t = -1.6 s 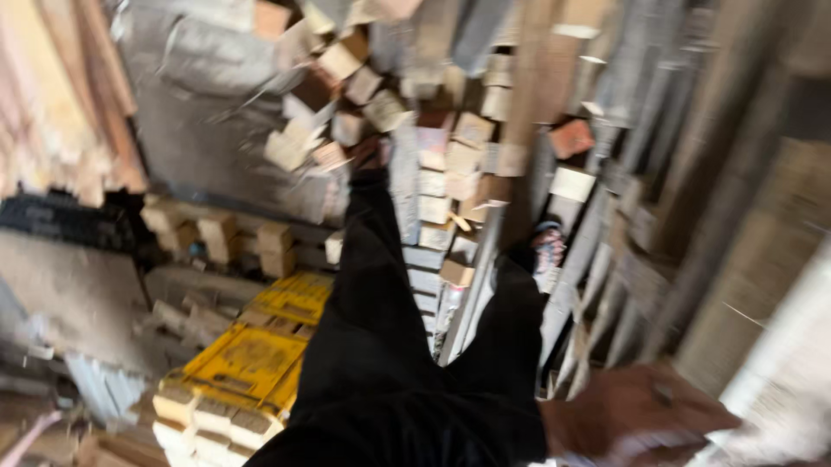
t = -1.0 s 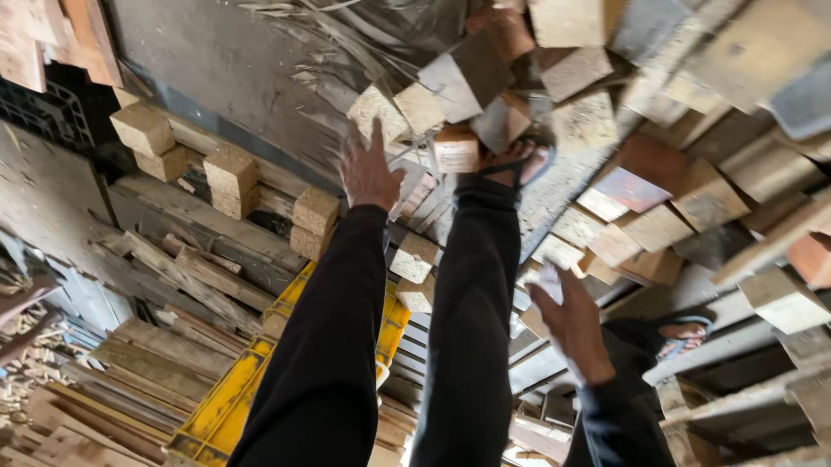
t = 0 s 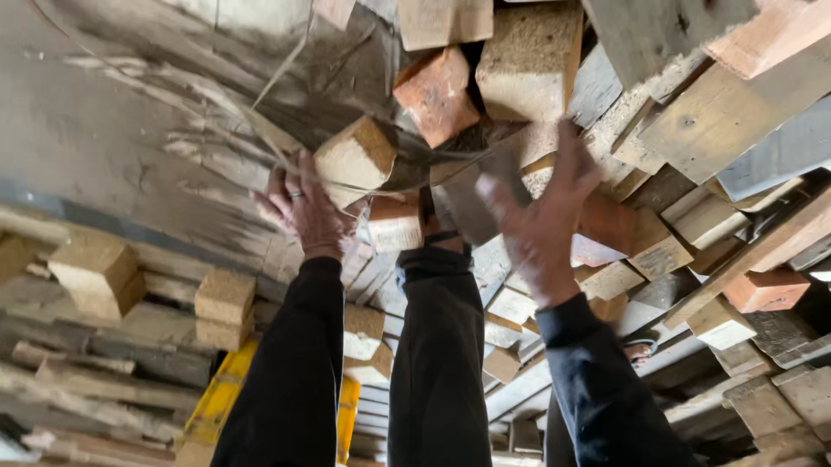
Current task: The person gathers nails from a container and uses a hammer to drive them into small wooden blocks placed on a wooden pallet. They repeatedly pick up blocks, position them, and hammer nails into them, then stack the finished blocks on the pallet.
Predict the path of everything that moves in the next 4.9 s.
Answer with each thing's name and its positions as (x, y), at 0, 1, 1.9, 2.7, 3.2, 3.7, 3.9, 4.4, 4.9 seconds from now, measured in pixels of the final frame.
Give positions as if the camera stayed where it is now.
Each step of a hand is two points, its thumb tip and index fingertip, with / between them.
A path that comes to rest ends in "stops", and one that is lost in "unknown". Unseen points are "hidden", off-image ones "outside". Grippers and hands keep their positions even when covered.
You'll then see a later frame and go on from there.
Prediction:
chipboard block with nail holes: (526, 65) (481, 281) (603, 365) (533, 341) outside outside outside outside outside
chipboard block stamped 74C-F: (353, 158) (332, 150) (323, 165) (327, 236) (511, 463) outside outside outside outside
plain chipboard block: hidden hidden hidden (329, 314) outside outside outside hidden hidden
grey wooden block: (480, 195) (436, 164) (436, 164) (436, 164) (436, 164) hidden hidden hidden hidden
left hand: (369, 181)/(296, 137) (340, 198)/(289, 131) (345, 225)/(259, 160) (354, 246)/(286, 215) outside outside outside outside outside
right hand: (488, 175)/(572, 115) (497, 301)/(514, 246) (610, 381)/(618, 319) (543, 364)/(552, 296) outside outside outside outside outside

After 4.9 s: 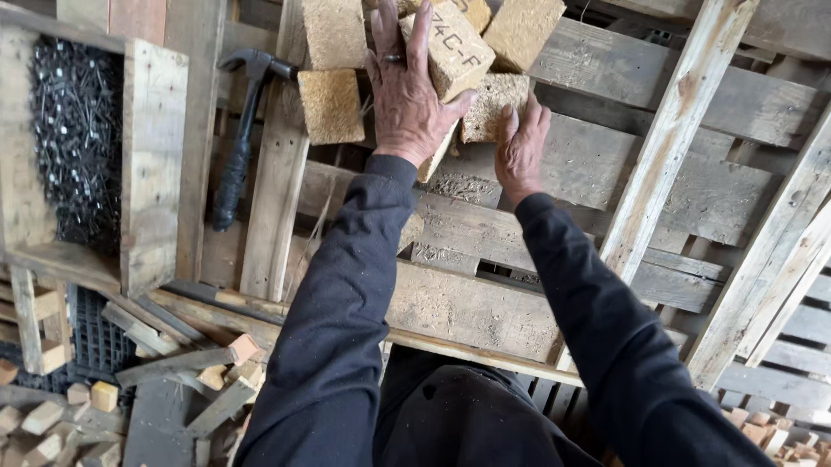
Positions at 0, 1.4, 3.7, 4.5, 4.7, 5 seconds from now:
chipboard block with nail holes: (495, 108) (477, 181) (477, 181) (477, 181) (478, 185) (531, 267)
orange-tan chipboard block with logo: (473, 13) hidden outside hidden hidden hidden
left hand: (481, 88)/outside (361, 436)/(351, 412) (507, 300)/(507, 294) (393, 354)/(387, 318) (390, 332)/(386, 300) (469, 325)/(469, 293)
right hand: (506, 88)/(530, 63) (563, 448)/(556, 432) (643, 325)/(631, 315) (513, 167)/(511, 173) (505, 177)/(495, 175) (555, 286)/(557, 258)

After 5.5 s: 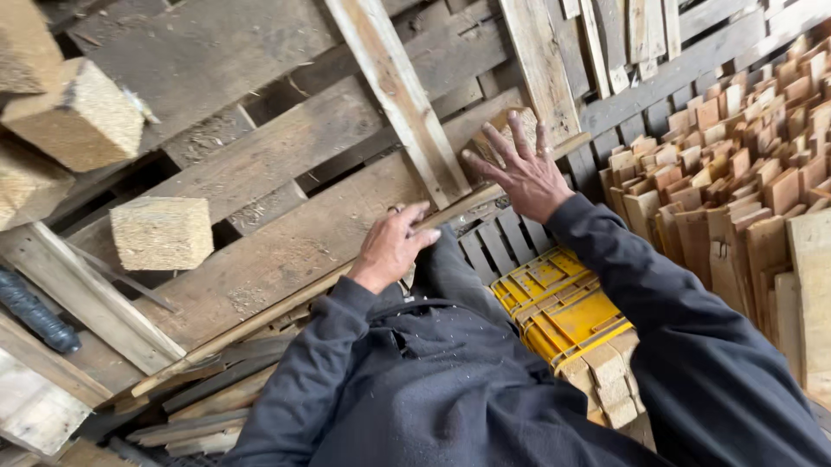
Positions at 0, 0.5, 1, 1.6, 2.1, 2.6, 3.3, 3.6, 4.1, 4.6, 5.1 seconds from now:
chipboard block with nail holes: (504, 140) (524, 153) (515, 162) (499, 138) stops
plain chipboard block: (162, 233) (162, 233) (162, 233) (162, 233) (163, 208) (285, 214) (380, 200) (402, 195) (403, 195) (403, 198) (400, 201)
chipboard block with frayed corner: (81, 114) (81, 114) (81, 114) (81, 114) (81, 114) (81, 114) (81, 114) (81, 114) (71, 88) (177, 203) (237, 246)
left hand: (439, 231)/(424, 198) (500, 142)/(490, 131) (486, 149)/(479, 138) (257, 231)/(196, 216) (166, 222)/(147, 204) (280, 205)/(253, 215) (339, 184)/(288, 170) (62, 200)/outside (142, 97)/(21, 74) (146, 227)/(152, 197) (230, 271)/(244, 266)
right hand: (514, 188)/(475, 150) (495, 220)/(512, 182) (487, 219)/(491, 210) (417, 195)/(416, 189) (286, 230)/(286, 221) (342, 235)/(333, 216) (384, 215)/(380, 202) (365, 190)/(365, 181) (381, 195)/(380, 186) stops

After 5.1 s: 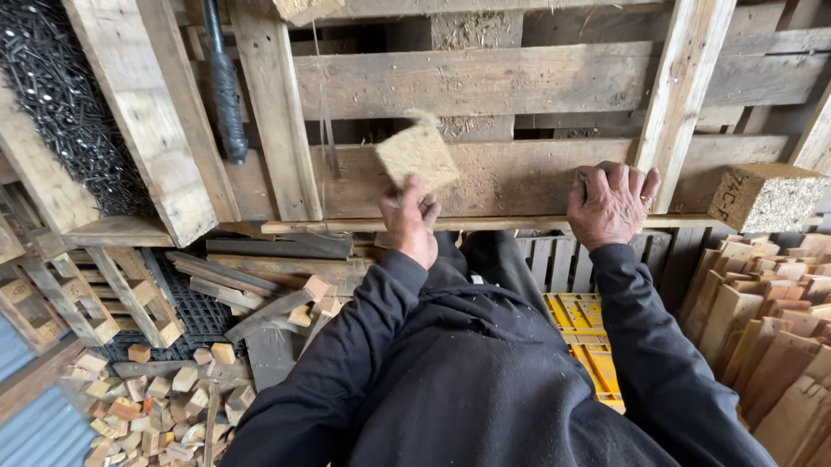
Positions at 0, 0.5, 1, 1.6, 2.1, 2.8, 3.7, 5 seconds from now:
plain chipboard block: (610, 201) (612, 203) (608, 201) (607, 195) (606, 190) (619, 197) (580, 135) hidden
chipboard block with frayed corner: (417, 158) (452, 160) (430, 170) (449, 190) (432, 184) (414, 201) (414, 201) hidden
left hand: (407, 179)/(406, 179) (474, 155)/(455, 144) (343, 32)/(335, 24) (429, 215)/(467, 155) (457, 202)/(427, 126) (403, 80)/(320, 45) outside (402, 306)/(403, 299)
right hand: (577, 184)/(582, 177) (575, 189)/(580, 181) (575, 183)/(579, 176) (571, 173)/(577, 165) (573, 164)/(580, 162) (584, 182)/(593, 172) (558, 116)/(568, 94) (397, 297)/(396, 292)

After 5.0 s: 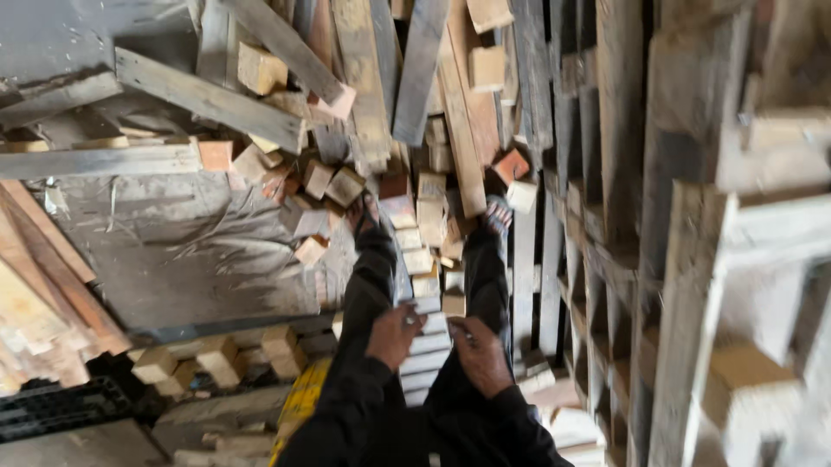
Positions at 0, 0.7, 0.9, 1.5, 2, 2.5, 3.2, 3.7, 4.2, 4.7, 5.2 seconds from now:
dark grey weathered plank: (419, 67) (419, 67) (418, 101) (429, 128) (466, 108) (477, 89) (456, 91) (432, 93) (391, 123) (354, 116) (361, 142)
light tan plank: (460, 117) (440, 109) (448, 121) (449, 144) (491, 134) (496, 123) (522, 138) (528, 107) (436, 118) (408, 119) (416, 138)
grey-brown weathered planks: hidden hidden hidden hidden hidden hidden (497, 93) (463, 76) (401, 131) (392, 131) (399, 160)
left hand: (423, 319)/(413, 306) (429, 122)/(391, 81) (439, 135)/(402, 96) (444, 212)/(416, 203) (464, 193)/(416, 169) (532, 127)/(523, 119) (522, 99)/(505, 103) (402, 119)/(413, 125) (359, 131)/(390, 125) (355, 124)/(377, 125) (394, 171)/(373, 172)
right hand: (457, 327)/(455, 317) (434, 174)/(466, 141) (441, 180)/(461, 155) (463, 228)/(465, 214) (474, 232)/(490, 198) (482, 238)/(501, 195) (507, 225)/(525, 193) (544, 169)/(505, 162) (441, 108)/(409, 122) (410, 98)/(369, 109) (392, 178)/(380, 184)

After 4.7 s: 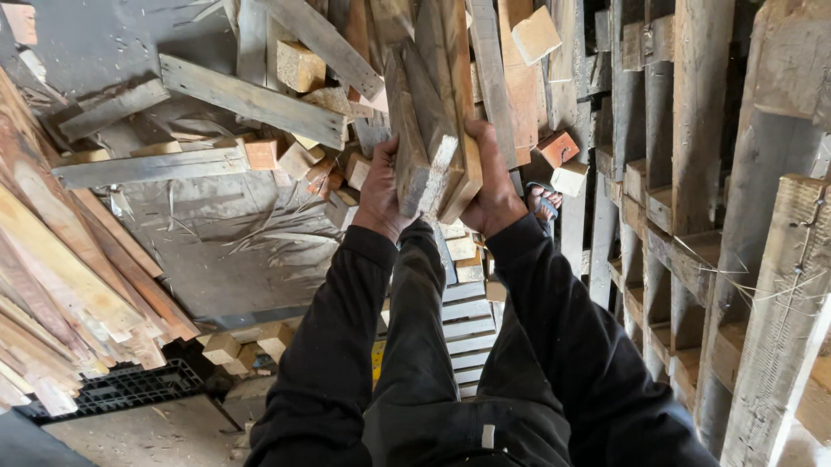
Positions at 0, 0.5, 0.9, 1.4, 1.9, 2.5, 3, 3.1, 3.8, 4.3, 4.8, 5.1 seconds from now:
dark grey weathered plank: (408, 130) (413, 151) (434, 162) (558, 181) outside outside outside outside (817, 389) (830, 403) outside outside
light tan plank: (458, 117) (464, 132) (511, 158) (570, 132) outside outside outside outside outside outside hidden hidden
grey-brown weathered planks: (435, 123) (441, 151) (473, 195) (548, 255) (796, 206) outside outside outside outside outside hidden hidden
left hand: (396, 120)/(420, 119) (437, 164)/(413, 164) (457, 195)/(425, 180) (554, 231)/(575, 227) outside/(691, 384) outside outside outside (759, 387)/outside (770, 386)/outside outside outside
right hand: (459, 91)/(412, 105) (439, 176)/(423, 180) (516, 251)/(494, 247) (610, 387)/(588, 308) outside outside outside outside outside outside outside outside

